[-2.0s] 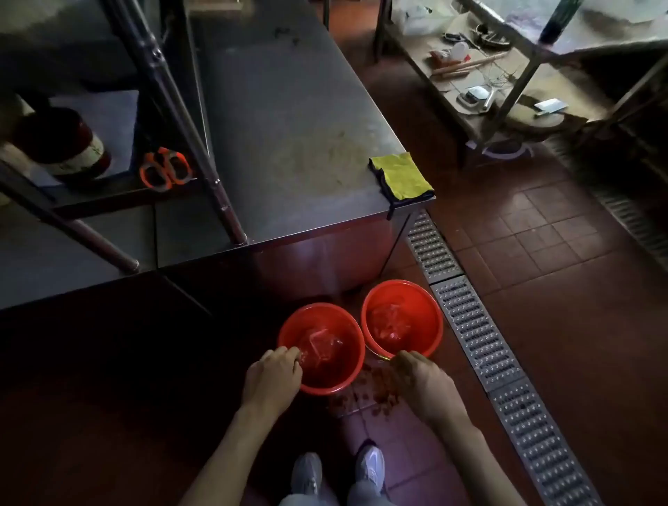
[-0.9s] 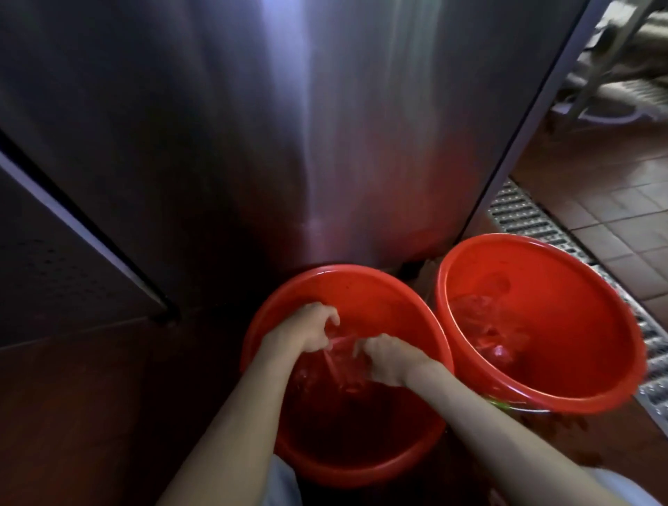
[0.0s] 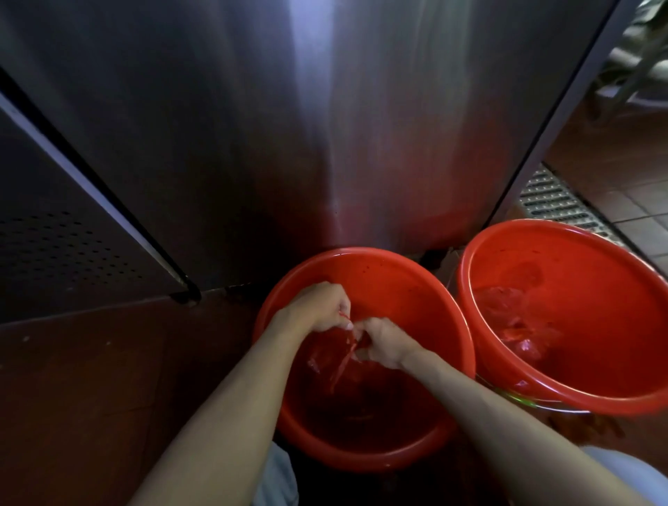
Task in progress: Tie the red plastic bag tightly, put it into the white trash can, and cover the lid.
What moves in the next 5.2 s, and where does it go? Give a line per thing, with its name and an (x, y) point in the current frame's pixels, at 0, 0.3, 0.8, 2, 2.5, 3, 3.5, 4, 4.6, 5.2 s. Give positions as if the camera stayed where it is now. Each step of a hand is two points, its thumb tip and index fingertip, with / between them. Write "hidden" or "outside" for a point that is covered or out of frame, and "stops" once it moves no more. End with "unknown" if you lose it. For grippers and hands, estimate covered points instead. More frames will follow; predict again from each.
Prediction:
red plastic bag: (338, 365) (349, 363) (351, 366) (353, 369) (353, 370) (353, 369) (353, 366) (351, 362) (354, 368) (351, 371)
left hand: (351, 325)/(344, 322) (352, 321)/(357, 309) (354, 338)/(348, 309) (357, 339)/(361, 323) (353, 340)/(354, 335) (347, 339)/(350, 331) (348, 310)/(354, 311) (333, 290)/(339, 299) (341, 335)/(341, 346) (366, 341)/(369, 339)
right hand: (358, 358)/(358, 345) (362, 343)/(372, 343) (371, 340)/(373, 329) (370, 332)/(366, 331) (366, 335)/(361, 334) (369, 329)/(368, 329) (368, 311)/(365, 324) (378, 310)/(371, 325) (396, 326)/(396, 316) (364, 324)/(366, 324)

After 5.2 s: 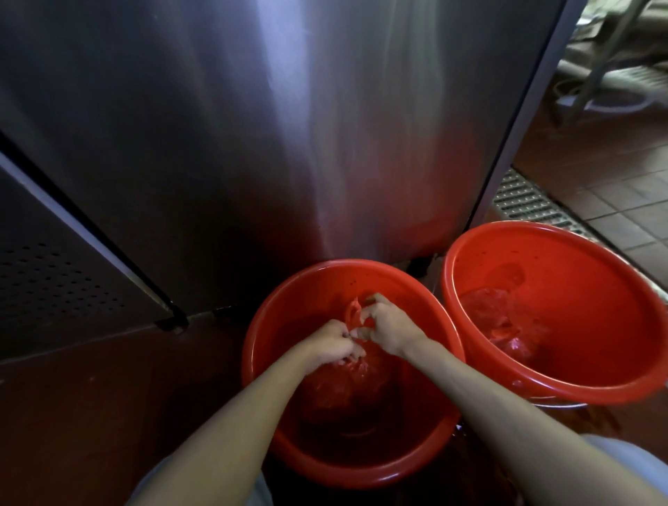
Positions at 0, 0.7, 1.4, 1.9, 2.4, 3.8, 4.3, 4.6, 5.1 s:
red plastic bag: (504, 326) (504, 326) (504, 326) (504, 326) (504, 326) (495, 321) (511, 330) (513, 332) (514, 336)
left hand: (358, 352)/(361, 350) (338, 352)/(349, 334) (331, 340)/(349, 331) (330, 353)/(322, 357) (329, 396)/(323, 394) (500, 300)/(501, 303) (497, 295)/(498, 297) (500, 292)/(500, 292) (508, 294)/(507, 303)
right hand: (354, 335)/(356, 334) (365, 325)/(351, 324) (343, 330)/(341, 329) (365, 318)/(355, 332) (370, 331)/(373, 329) (518, 333)/(514, 318) (515, 327)/(516, 317) (513, 317)/(511, 310) (515, 318)/(520, 305)

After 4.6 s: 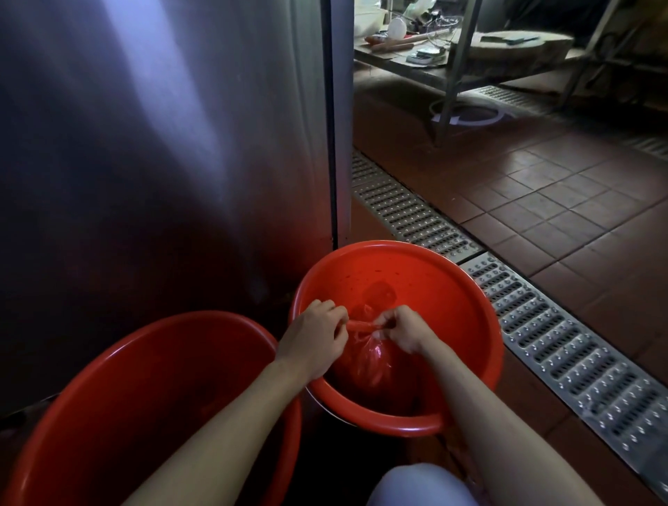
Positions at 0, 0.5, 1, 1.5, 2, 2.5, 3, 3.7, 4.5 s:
red plastic bag: hidden hidden hidden hidden hidden hidden (205, 465) (213, 453) outside
red plastic bag: (369, 360) (376, 362) (371, 361) (370, 362) (372, 360) (376, 360) (364, 355) (370, 350) (406, 240)
left hand: (345, 322)/(348, 322) (366, 319)/(368, 328) (359, 336)/(369, 325) (366, 345)/(368, 330) (360, 343)/(361, 342) (351, 335)/(361, 326) (188, 421)/(205, 384) (193, 457)/(209, 443) outside
right hand: (377, 340)/(372, 335) (380, 341)/(380, 327) (383, 322)/(376, 319) (371, 316)/(376, 314) (390, 324)/(389, 319) (393, 328)/(390, 317) (393, 364)/(372, 341) (388, 351)/(385, 342) (449, 151)/(453, 116)

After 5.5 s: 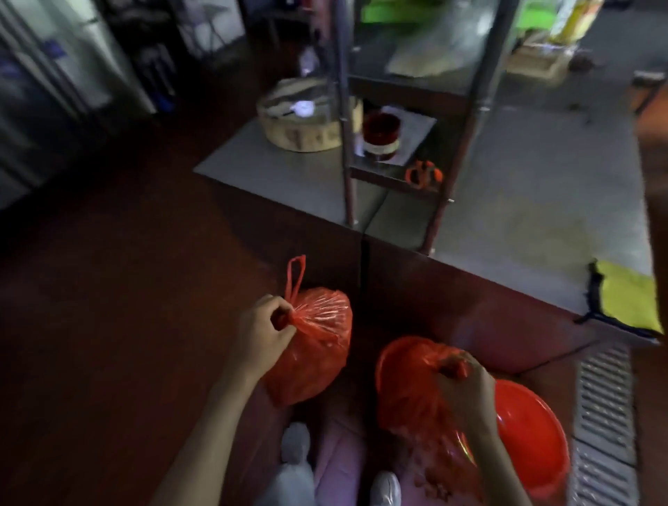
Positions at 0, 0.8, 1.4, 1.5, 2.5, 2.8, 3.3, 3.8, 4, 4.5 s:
red plastic bag: (311, 346) outside outside outside outside outside outside outside outside outside
red plastic bag: (415, 388) (102, 324) outside outside outside outside outside outside outside outside
left hand: (287, 333)/(293, 320) outside outside outside outside outside outside outside outside outside
right hand: (431, 375)/(433, 358) (17, 311)/outside outside outside outside outside outside outside outside outside

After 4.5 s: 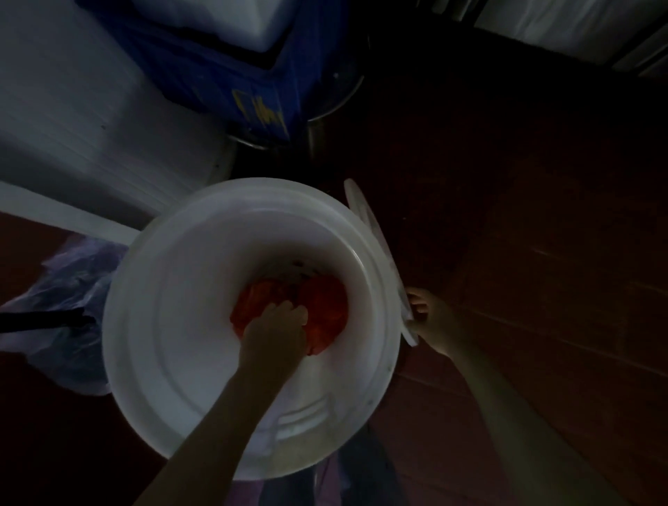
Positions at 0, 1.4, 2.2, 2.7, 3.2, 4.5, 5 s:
white round trash can lid: (382, 261) (447, 266) (341, 300) (273, 330) (263, 322) (248, 328) (227, 356)
left hand: (291, 326)/(299, 331) (475, 247)/(423, 232) (253, 298)/(223, 256) (138, 365)/(102, 358) (147, 352)/(117, 350) (145, 387)/(119, 355) (76, 421)/(96, 351)
right hand: (404, 325)/(408, 292) (445, 291)/(450, 283) (425, 304)/(427, 309) (387, 333)/(409, 321) (373, 335)/(399, 320) (372, 341)/(391, 311) (507, 462)/(497, 396)

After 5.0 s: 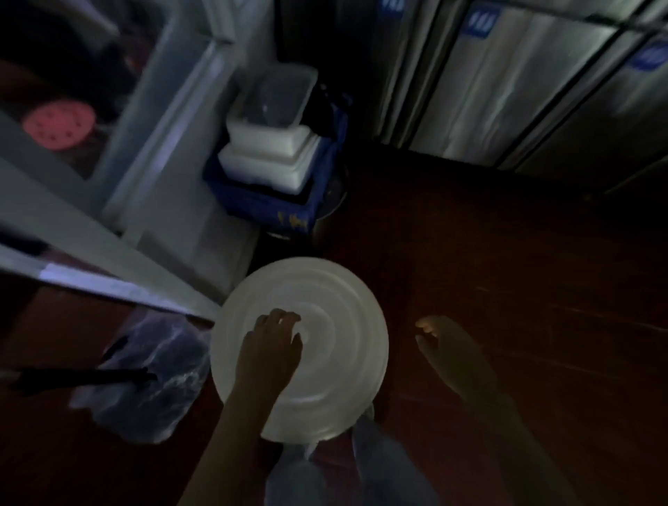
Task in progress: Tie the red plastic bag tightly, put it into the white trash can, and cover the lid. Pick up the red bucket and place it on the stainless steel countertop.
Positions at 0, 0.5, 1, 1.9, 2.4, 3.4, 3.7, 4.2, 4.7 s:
left hand: (297, 334)/(297, 316) (495, 470)/(502, 450) outside unknown
right hand: (418, 337)/(416, 323) outside unknown

